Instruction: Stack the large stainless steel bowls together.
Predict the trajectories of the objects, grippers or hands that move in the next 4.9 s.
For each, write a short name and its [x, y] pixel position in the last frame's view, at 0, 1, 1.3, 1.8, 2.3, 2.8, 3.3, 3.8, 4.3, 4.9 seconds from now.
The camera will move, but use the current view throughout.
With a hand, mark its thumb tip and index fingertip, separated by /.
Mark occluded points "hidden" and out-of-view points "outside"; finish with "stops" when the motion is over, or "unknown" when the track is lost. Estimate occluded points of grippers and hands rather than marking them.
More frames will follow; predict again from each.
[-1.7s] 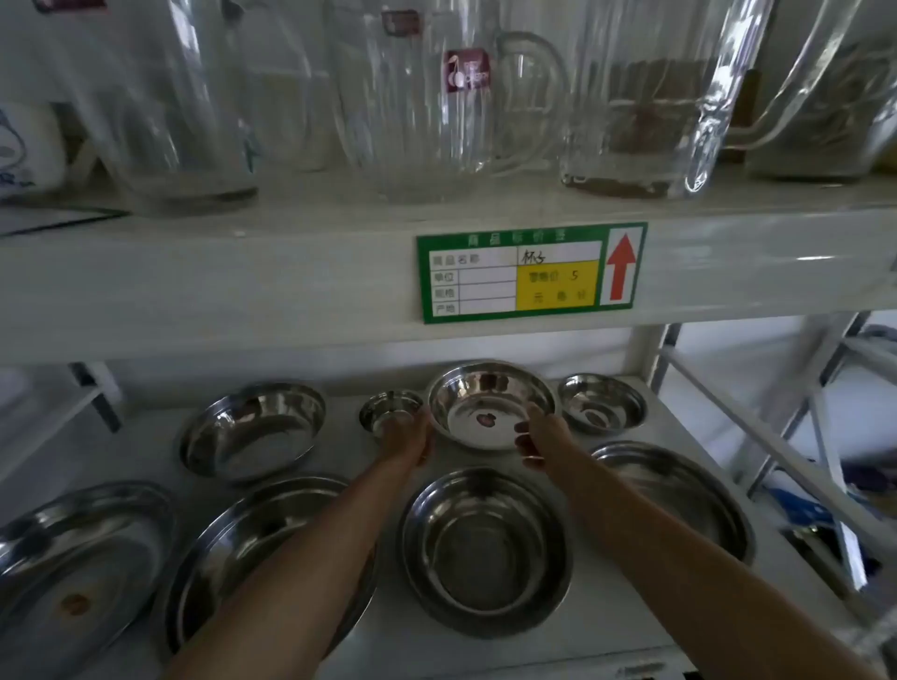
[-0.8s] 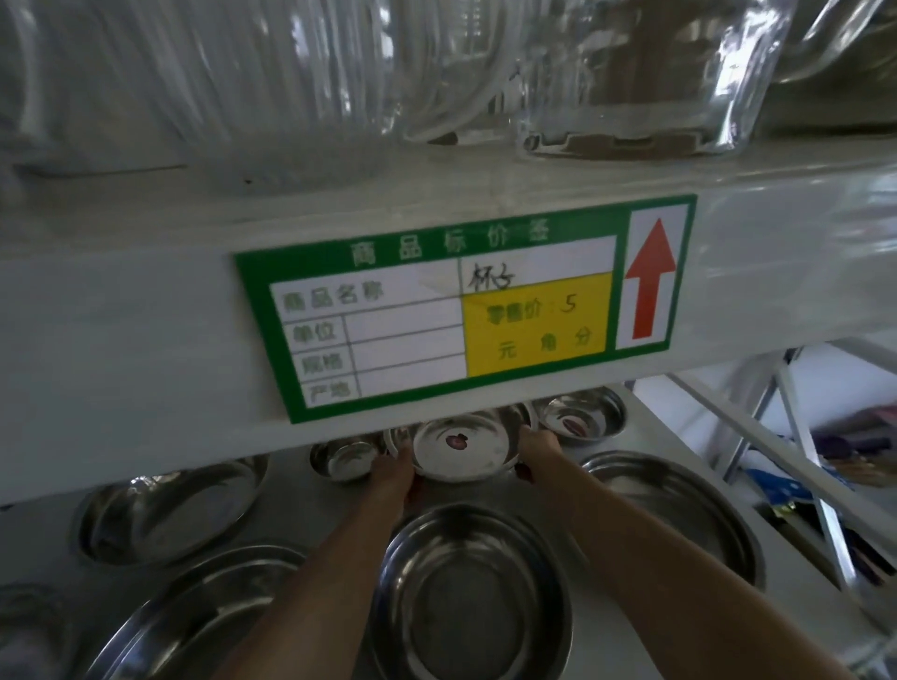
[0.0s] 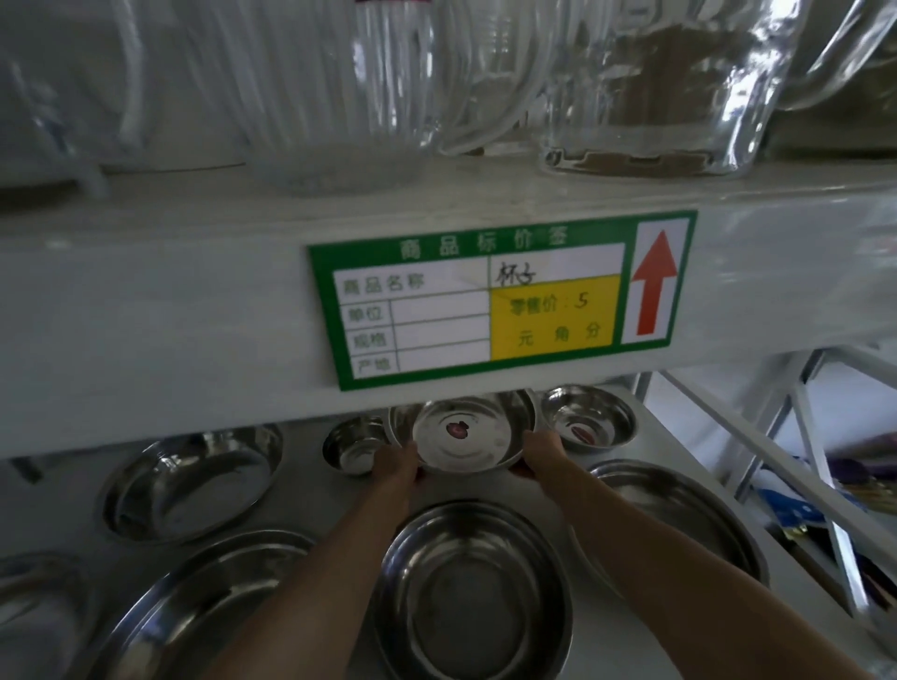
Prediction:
large steel bowl with dark red sticker: [461, 428] [316, 435] [253, 491] [221, 628] [233, 648] [243, 644] [258, 636] stops
large plain steel bowl: [189, 482] [189, 482] [189, 482] [189, 482] [189, 482] [189, 482] [189, 482] [189, 482] [203, 479] [208, 476]
left hand: [422, 442]/[423, 456] [227, 489]/[242, 490] [132, 568]/[148, 572] outside outside outside outside [81, 511]/[68, 522] [103, 491]/[85, 511] [119, 488]/[94, 507]
right hand: [521, 443]/[512, 442] [389, 456]/[380, 467] [337, 496]/[329, 508] [319, 603]/[335, 635] [313, 626]/[335, 636] [321, 620]/[343, 611] [297, 567]/[328, 540] [281, 475]/[294, 493] [262, 462]/[274, 495] [265, 468]/[275, 496]

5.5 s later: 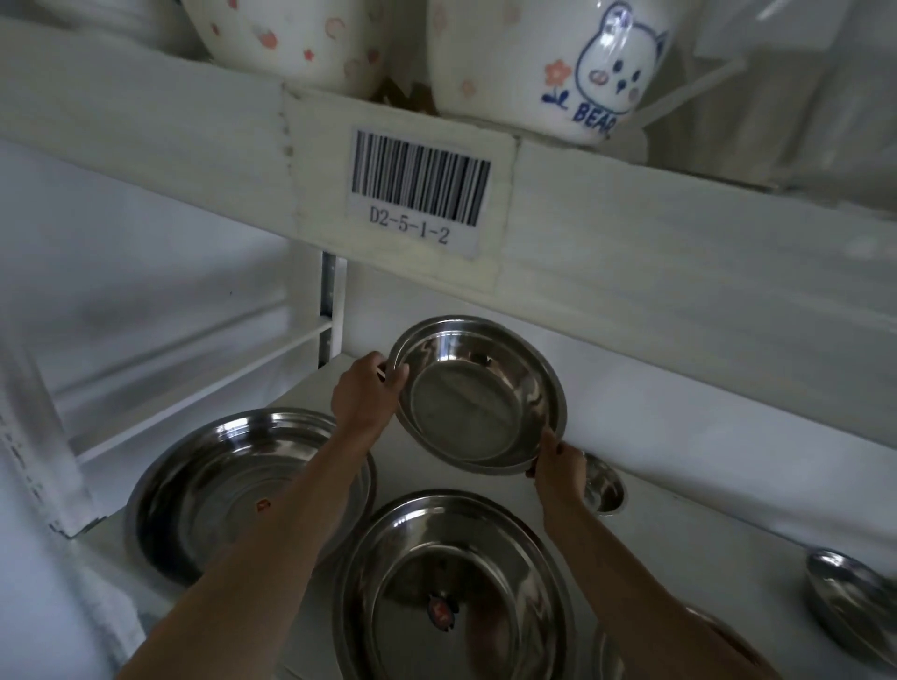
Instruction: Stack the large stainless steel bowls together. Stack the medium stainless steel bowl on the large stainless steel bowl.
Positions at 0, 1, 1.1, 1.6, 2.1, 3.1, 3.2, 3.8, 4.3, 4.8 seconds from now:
large plain steel bowl: [475, 394] [457, 575] [457, 585] [452, 600] [463, 603] stops
left hand: [403, 361]/[390, 376] [350, 569]/[354, 615] [350, 582]/[355, 626] [356, 614]/[340, 614] [448, 566]/[406, 540] outside outside outside outside outside
right hand: [545, 432]/[532, 459] [570, 594]/[559, 613] [570, 606]/[565, 621] [571, 625]/[578, 616] [603, 604]/[631, 579] outside outside outside outside outside

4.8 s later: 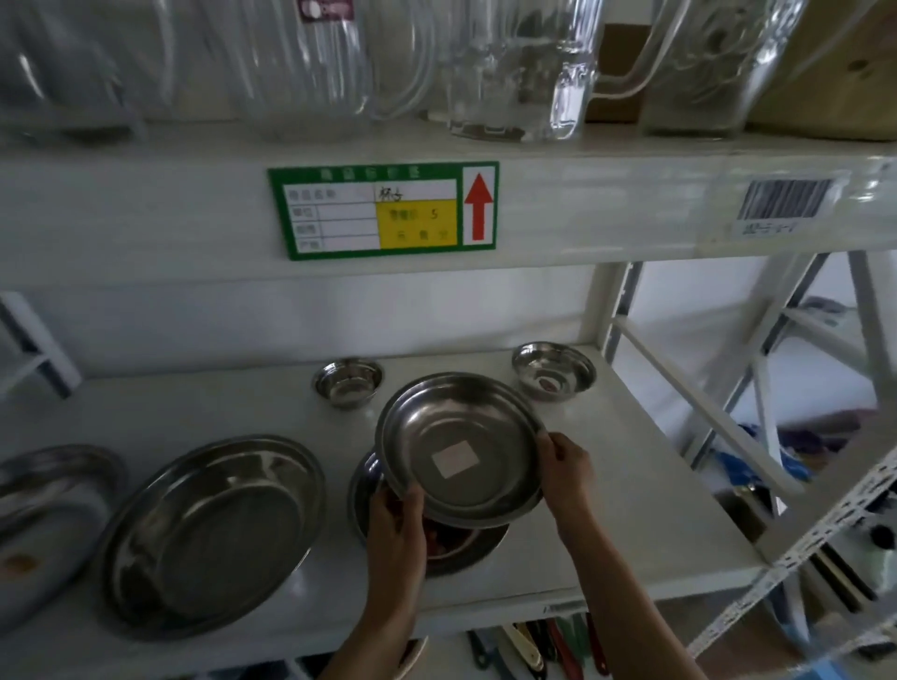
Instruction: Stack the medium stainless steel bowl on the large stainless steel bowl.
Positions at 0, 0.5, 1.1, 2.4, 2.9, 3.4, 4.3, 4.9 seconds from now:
medium steel bowl with white label: [462, 449] [429, 488] [430, 495] [420, 504] stops
small steel bowl with red sticker: [552, 370] [552, 370] [552, 370] [552, 370] [552, 370] [553, 368] [547, 351] [468, 319]
left hand: [419, 475]/[414, 473] [376, 528]/[371, 543] [368, 539]/[354, 533] [551, 518]/[574, 536] [568, 408]/[573, 422] [549, 380]/[557, 394] [546, 377]/[540, 376] [475, 347]/[471, 352]
right hand: [545, 434]/[530, 457] [507, 469]/[497, 482] [506, 481]/[511, 468] [599, 464]/[585, 473] [651, 460]/[635, 468] [638, 458]/[621, 467] [628, 404]/[612, 419] [539, 370]/[530, 392]

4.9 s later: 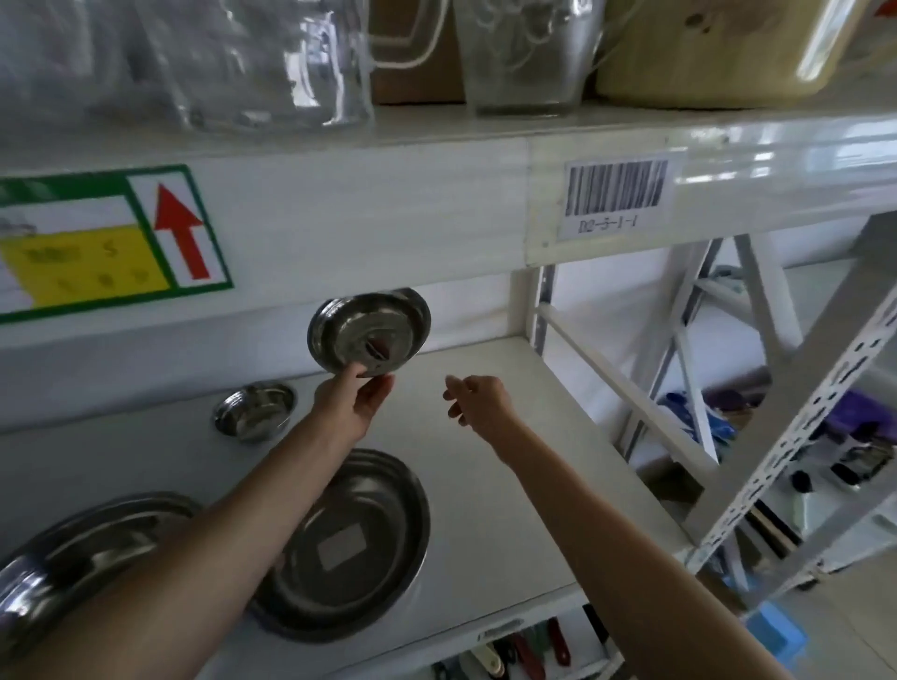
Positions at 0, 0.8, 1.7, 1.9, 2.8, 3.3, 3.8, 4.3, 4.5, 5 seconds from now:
small steel bowl with red sticker: [369, 331] [83, 442] [73, 463] [112, 441] [411, 400] [505, 459] [492, 486] [485, 489] [486, 479] [486, 479]
tiny plain steel bowl: [254, 411] [254, 411] [249, 414] [261, 405] [504, 402] [598, 456] [603, 470] [599, 468] [598, 470] [589, 480]
left hand: [377, 363]/[373, 368] [88, 499]/[96, 493] [69, 510]/[73, 490] [117, 487]/[114, 477] [416, 434]/[420, 431] [516, 503]/[518, 497] [509, 532]/[503, 527] [498, 528]/[500, 534] [506, 551]/[503, 567] [494, 503]/[496, 507]
right hand: [451, 378]/[445, 402] [288, 399]/[298, 417] [286, 422]/[282, 431] [294, 413]/[292, 423] [527, 416]/[520, 423] [629, 466]/[624, 470] [642, 488]/[639, 492] [641, 475]/[644, 473] [634, 459]/[651, 451] [577, 410]/[586, 405]

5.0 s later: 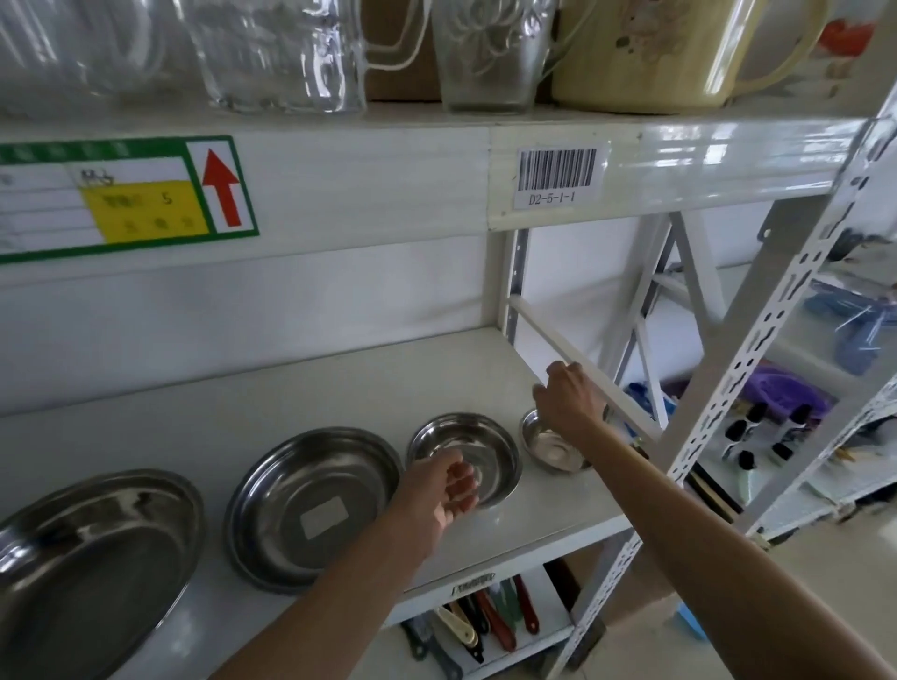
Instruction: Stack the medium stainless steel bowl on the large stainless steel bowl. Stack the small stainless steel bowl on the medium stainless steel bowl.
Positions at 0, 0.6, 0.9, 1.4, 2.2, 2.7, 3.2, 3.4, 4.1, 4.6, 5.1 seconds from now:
large plain steel bowl: [87, 578] [87, 578] [87, 578] [87, 578] [86, 587] outside outside outside outside outside outside
left hand: [468, 465]/[470, 468] [319, 438]/[324, 442] [205, 476]/[209, 479] outside outside outside outside outside outside outside outside
right hand: [543, 386]/[552, 382] [359, 386]/[368, 383] [265, 419]/[272, 418] [151, 471]/[171, 462] [147, 474]/[154, 493] [9, 432]/[16, 448] outside outside outside outside outside/[22, 511]

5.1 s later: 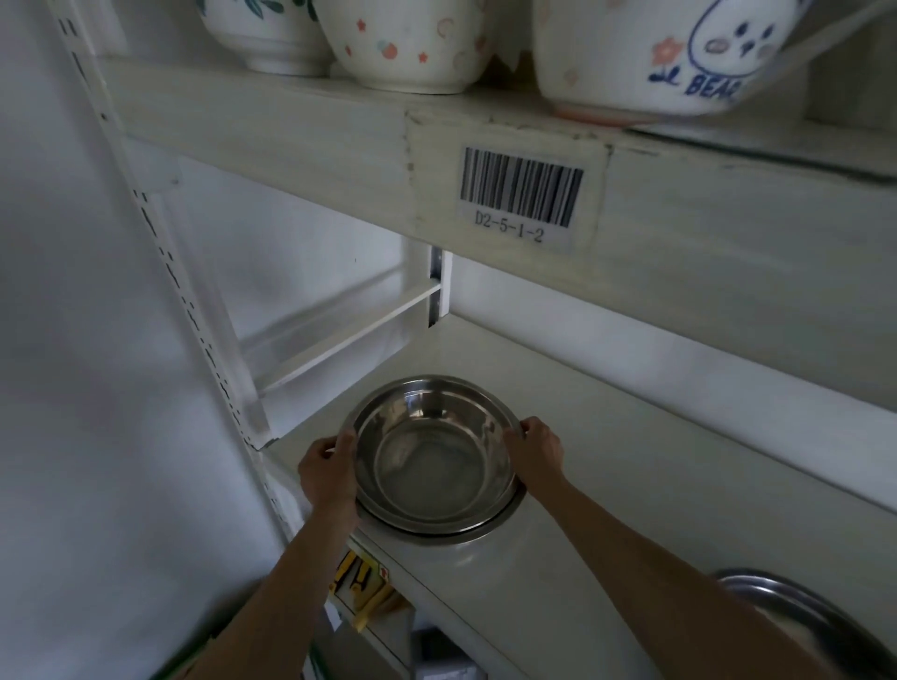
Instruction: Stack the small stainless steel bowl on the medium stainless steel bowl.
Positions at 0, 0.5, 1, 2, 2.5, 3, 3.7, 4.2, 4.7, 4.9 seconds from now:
large plain steel bowl: [433, 456] [507, 517] [524, 541] outside stops
wide steel bowl with orange sticker: [442, 540] [517, 632] [527, 661] outside stops
medium steel bowl with white label: [806, 621] [806, 621] [806, 621] [806, 621] outside outside [554, 508] [524, 516] [514, 521] [514, 521]
left hand: [349, 432]/[357, 447] [414, 473]/[420, 485] [429, 468]/[412, 472] outside [700, 657]/[693, 653] [709, 630]/[714, 635] [470, 493]/[465, 497] [448, 517]/[431, 520] [441, 525]/[408, 493] [434, 505]/[408, 501]
right hand: [512, 429]/[517, 434] [595, 488]/[598, 500] [607, 497]/[614, 505] outside outside outside [650, 533]/[640, 564] [612, 540]/[620, 543] [604, 536]/[636, 532] [607, 519]/[621, 526]

